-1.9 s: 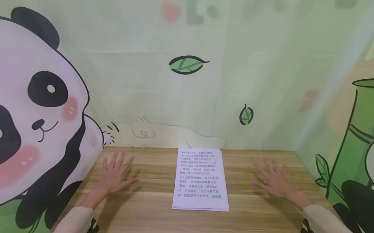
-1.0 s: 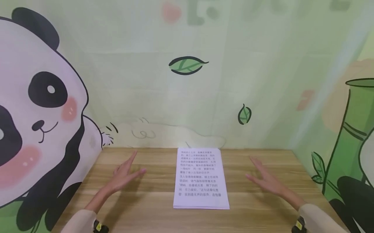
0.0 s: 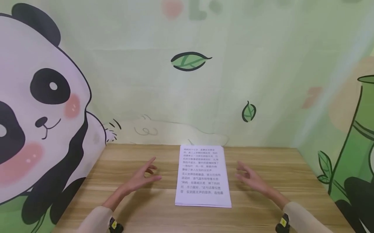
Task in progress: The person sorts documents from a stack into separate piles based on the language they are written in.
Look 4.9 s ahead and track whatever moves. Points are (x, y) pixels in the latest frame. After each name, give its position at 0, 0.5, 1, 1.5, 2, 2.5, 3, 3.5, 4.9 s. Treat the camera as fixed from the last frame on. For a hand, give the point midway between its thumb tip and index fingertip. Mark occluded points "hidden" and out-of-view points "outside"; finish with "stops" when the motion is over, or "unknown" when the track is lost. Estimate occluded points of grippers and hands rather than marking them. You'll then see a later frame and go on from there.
white sheet with Chinese text: (203, 175) (203, 175) (203, 175) (203, 175) (203, 175) (203, 175) (203, 177) (201, 174) (165, 169)
left hand: (158, 163) (173, 170) (180, 177) (180, 179) (180, 175) (180, 172) (178, 173) (176, 172) (142, 167)
right hand: (231, 164) (222, 172) (221, 173) (220, 174) (221, 173) (220, 172) (221, 176) (221, 175) (188, 169)

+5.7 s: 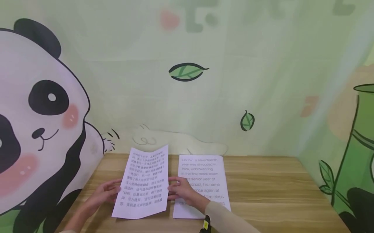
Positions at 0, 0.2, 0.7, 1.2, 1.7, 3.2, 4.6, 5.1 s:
white sheet with English text: (202, 184) (202, 184) (202, 184) (202, 184) (202, 184) (204, 186) (205, 183) (212, 182)
left hand: (125, 179) (124, 181) (121, 181) (125, 179) (154, 181) (180, 188) (179, 187) (184, 184)
right hand: (167, 178) (165, 179) (166, 178) (181, 178) (205, 180) (224, 184) (225, 184) (231, 184)

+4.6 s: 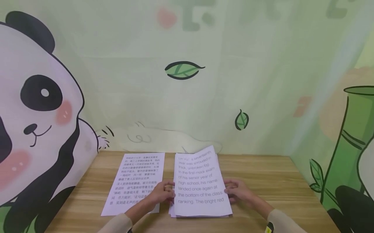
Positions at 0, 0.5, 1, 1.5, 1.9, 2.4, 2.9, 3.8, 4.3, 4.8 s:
white sheet with English text: (199, 181) (206, 179) (220, 180) (233, 179) (245, 180) (256, 186) stops
left hand: (174, 185) (178, 182) (192, 182) (205, 179) (215, 179) (227, 183) (229, 181) (199, 181) (175, 182) (173, 185)
right hand: (219, 181) (225, 182) (238, 181) (252, 180) (262, 179) (272, 184) (274, 185) (255, 182) (229, 183) (219, 187)

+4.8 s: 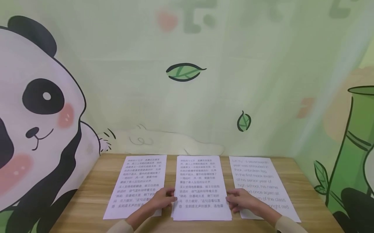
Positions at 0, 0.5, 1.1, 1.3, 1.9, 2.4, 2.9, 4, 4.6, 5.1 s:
white sheet with Chinese text: (200, 186) (200, 186) (201, 187) (201, 187) (201, 187) (199, 183) (197, 181) (154, 181) (137, 186) (139, 185)
left hand: (176, 188) (176, 188) (177, 187) (177, 189) (175, 190) (174, 190) (170, 188) (130, 185) (115, 188) (114, 188)
right hand: (222, 189) (221, 189) (220, 187) (220, 188) (220, 189) (221, 187) (219, 188) (178, 184) (160, 185) (162, 185)

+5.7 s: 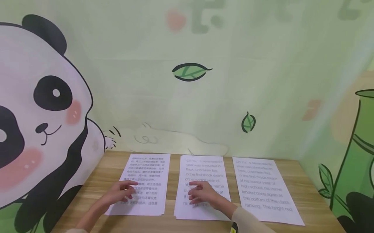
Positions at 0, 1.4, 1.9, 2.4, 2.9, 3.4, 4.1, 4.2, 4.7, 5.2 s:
white sheet with English text: (203, 185) (203, 185) (204, 186) (204, 185) (204, 186) (205, 184) (227, 180) (235, 180) (260, 183) (266, 189)
left hand: (138, 182) (178, 186) (179, 189) (178, 183) (178, 185) (178, 187) (199, 185) (207, 184) (229, 184) (236, 186)
right hand: (188, 183) (227, 184) (225, 185) (223, 184) (222, 186) (225, 185) (246, 184) (255, 183) (275, 185) unknown

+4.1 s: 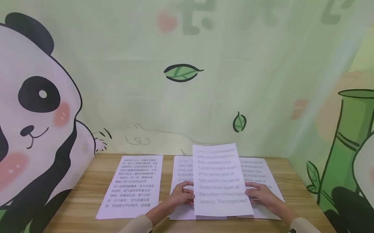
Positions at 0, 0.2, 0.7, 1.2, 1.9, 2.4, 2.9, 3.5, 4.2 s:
white sheet with English text: (219, 179) (228, 179) (251, 182) (257, 187) (255, 187) stops
white sheet with English text: (185, 178) (185, 178) (185, 178) (185, 178) (185, 178) (185, 178) (185, 178) (185, 178) (195, 185)
left hand: (192, 185) (200, 184) (222, 184) (228, 185) (227, 185) (207, 181) (180, 181) (171, 187) (172, 187)
right hand: (239, 183) (247, 182) (266, 183) unknown

